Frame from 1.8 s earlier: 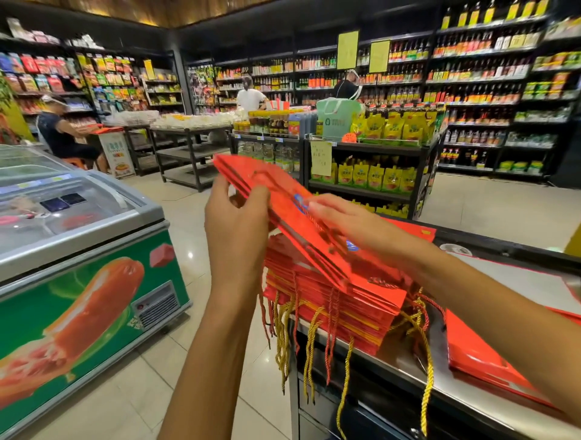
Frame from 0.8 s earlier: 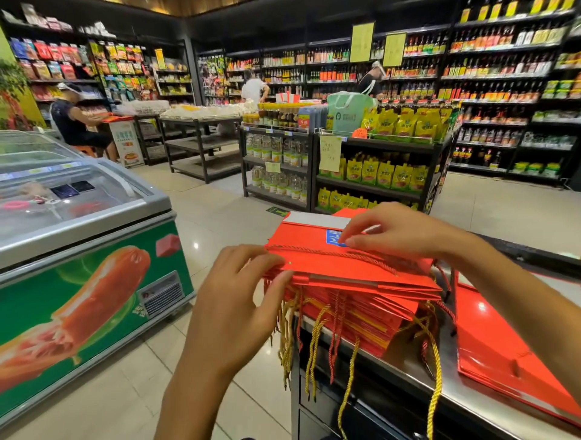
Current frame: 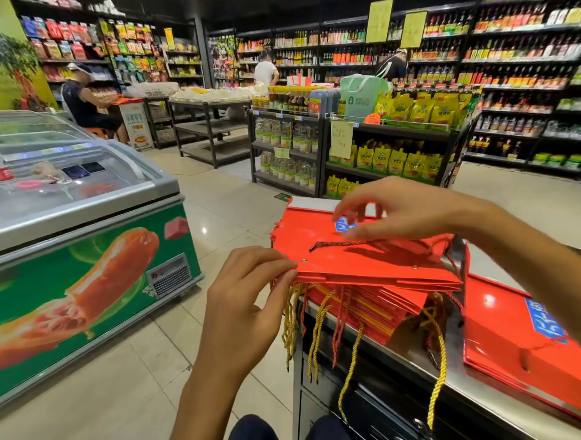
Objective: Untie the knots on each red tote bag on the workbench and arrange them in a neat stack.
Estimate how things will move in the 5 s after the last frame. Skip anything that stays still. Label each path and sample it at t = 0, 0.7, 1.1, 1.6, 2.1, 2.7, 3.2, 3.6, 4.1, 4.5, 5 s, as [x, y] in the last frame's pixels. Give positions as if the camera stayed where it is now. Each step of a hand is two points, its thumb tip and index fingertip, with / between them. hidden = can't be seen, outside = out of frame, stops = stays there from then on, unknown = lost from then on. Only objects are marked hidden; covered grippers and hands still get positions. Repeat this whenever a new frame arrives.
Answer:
red paper tote bag with blue label: [359, 247] [365, 258] [363, 260] [360, 256] [356, 249] [362, 253] [356, 252] [358, 256] [350, 241] [369, 248] outside
left hand: [291, 274]/[293, 262] [288, 269]/[287, 258] [287, 260]/[289, 250] [293, 241]/[292, 239] [300, 224]/[303, 227] [297, 238]/[302, 239] [273, 223]/[272, 213] [271, 248]/[283, 246] [284, 207]/[269, 243] [304, 219]/[294, 236] [502, 242]/[469, 242]
right hand: [344, 235]/[333, 223] [307, 247]/[306, 247] [310, 241]/[297, 243] [305, 234]/[279, 204] [310, 216]/[281, 178] [305, 221]/[283, 212] [318, 222]/[316, 227] [314, 217]/[314, 217] [407, 227]/[436, 257] [415, 231]/[438, 254] outside

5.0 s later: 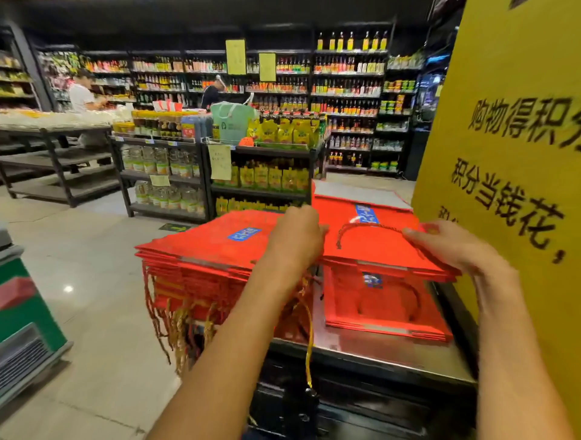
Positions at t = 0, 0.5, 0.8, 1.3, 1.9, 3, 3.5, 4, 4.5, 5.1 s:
red paper tote bag with blue label: [372, 230] [373, 276] [376, 278] [370, 280] stops
red paper tote bag with blue label: [227, 240] [227, 240] [227, 240] [227, 240] [240, 246] [235, 253] [244, 251] [245, 257] [249, 255] [251, 256]
left hand: [326, 227]/[309, 232] [361, 283]/[343, 274] [363, 292]/[345, 276] [334, 226]/[324, 228] [189, 261]/[188, 257] [181, 279]/[176, 266] [153, 273]/[146, 255] [154, 277]/[150, 267] [160, 290]/[156, 275] [159, 289]/[154, 271]
right hand: [401, 230]/[413, 233] [382, 267]/[394, 256] [368, 286]/[378, 271] [330, 244]/[320, 247] [279, 288]/[286, 282] [226, 239]/[220, 237] [220, 235]/[220, 239] [184, 246]/[172, 244] [180, 261]/[177, 260] [177, 258]/[172, 264]

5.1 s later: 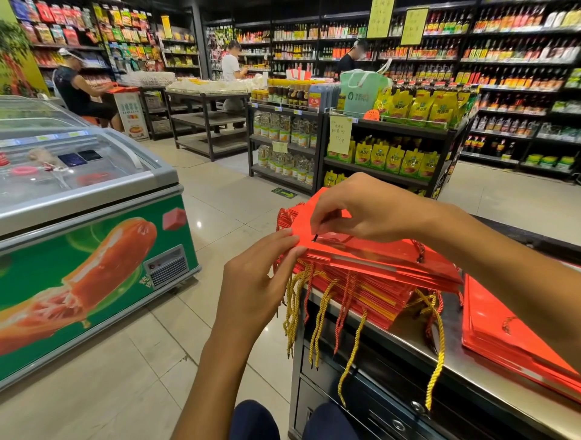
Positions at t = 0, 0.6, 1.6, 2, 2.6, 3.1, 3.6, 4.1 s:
red paper tote bag with blue label: [377, 240] [373, 234] [368, 239] [366, 237] [370, 244] [371, 209] [376, 155] [371, 224]
left hand: [301, 253]/[297, 235] [297, 226]/[288, 208] [296, 228]/[305, 222] [278, 213]/[261, 210] [279, 237]/[281, 231] [320, 198]/[325, 188] [359, 201]/[397, 133] [380, 254]/[364, 241]
right hand: [320, 227]/[314, 232] [310, 230]/[294, 207] [309, 222]/[296, 214] [322, 214]/[319, 217] [342, 222]/[338, 211] [367, 221]/[357, 219] [454, 122]/[430, 135] [338, 213]/[334, 215]

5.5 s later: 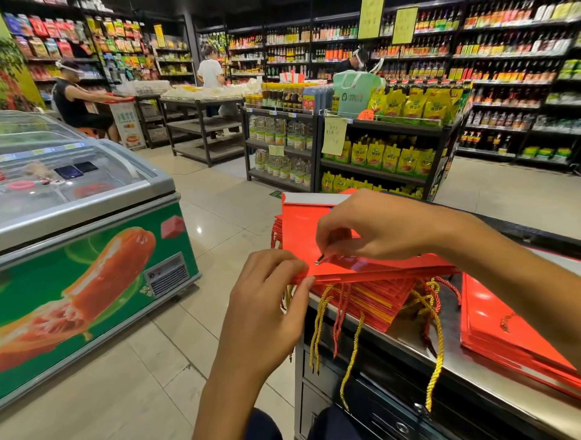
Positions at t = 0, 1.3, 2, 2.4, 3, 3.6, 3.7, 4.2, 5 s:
red paper tote bag with blue label: [359, 240] [360, 232] [355, 236] [357, 240] [354, 242] [359, 243] [357, 237] [367, 240] [549, 307]
left hand: [307, 279]/[304, 269] [298, 249]/[297, 237] [301, 237]/[299, 231] [298, 244]/[306, 242] [268, 227]/[260, 234] [281, 252]/[278, 244] [278, 234]/[281, 240] [307, 233]/[299, 239] [494, 298]/[466, 286]
right hand: [326, 251]/[327, 253] [317, 231]/[296, 199] [307, 230]/[279, 200] [313, 229]/[285, 204] [322, 227]/[319, 230] [336, 215]/[333, 209] [366, 202]/[367, 202] [401, 227]/[428, 245] [577, 311]/outside

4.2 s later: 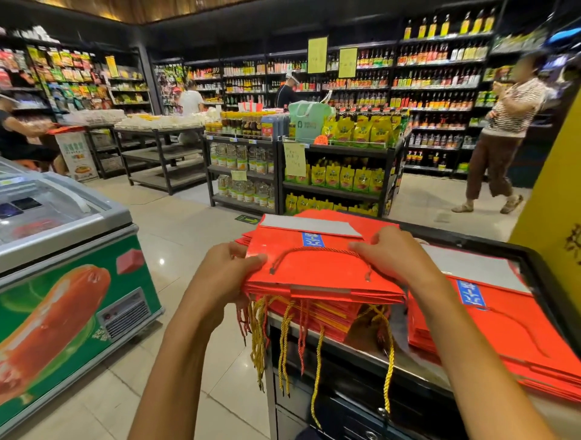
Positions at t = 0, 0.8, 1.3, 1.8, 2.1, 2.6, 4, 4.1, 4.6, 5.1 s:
red paper tote bag with blue label: [318, 257] [474, 300] [467, 299] [470, 304] stops
red paper tote bag with blue label: hidden [315, 234] [315, 234] [315, 234] [322, 236] [321, 248] [331, 259] [333, 259] [336, 259] [339, 259]
left hand: [263, 255]/[256, 261] [431, 298]/[410, 290] [455, 311]/[432, 290] [426, 264]/[425, 257] [292, 227]/[288, 229] [256, 244]/[254, 244] [261, 265]/[264, 260] [263, 267]/[267, 260] [270, 272]/[269, 259] [269, 255]/[267, 246]
right hand: [349, 242]/[372, 256] [496, 300]/[511, 309] [461, 305]/[475, 290] [426, 260]/[411, 250] [327, 234]/[322, 226] [331, 264]/[324, 261] [279, 248]/[281, 246] [283, 245]/[284, 244] [288, 252]/[285, 253] [282, 247]/[273, 250]

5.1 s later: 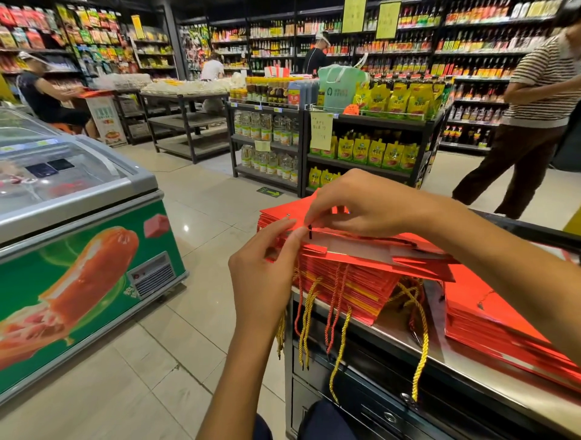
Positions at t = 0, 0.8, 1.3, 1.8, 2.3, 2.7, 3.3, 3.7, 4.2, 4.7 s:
red paper tote bag with blue label: [372, 238] [363, 232] [366, 231] [365, 229] [360, 235] [360, 237] [318, 172] [363, 193] [348, 228] [349, 234]
left hand: [299, 229]/[297, 218] [311, 218]/[312, 215] [309, 215]/[314, 221] [309, 222]/[312, 224] [282, 222]/[279, 225] [275, 225]/[273, 229] [318, 141]/[320, 110] [393, 227]/[419, 166] [327, 251]/[318, 235] [292, 267]/[290, 256]
right hand: [313, 221]/[303, 223] [314, 212]/[299, 209] [325, 206]/[305, 202] [326, 212]/[320, 212] [316, 202]/[313, 205] [328, 207]/[325, 207] [351, 147]/[332, 157] [390, 154]/[382, 158] [369, 229]/[357, 225] [320, 237]/[321, 236]

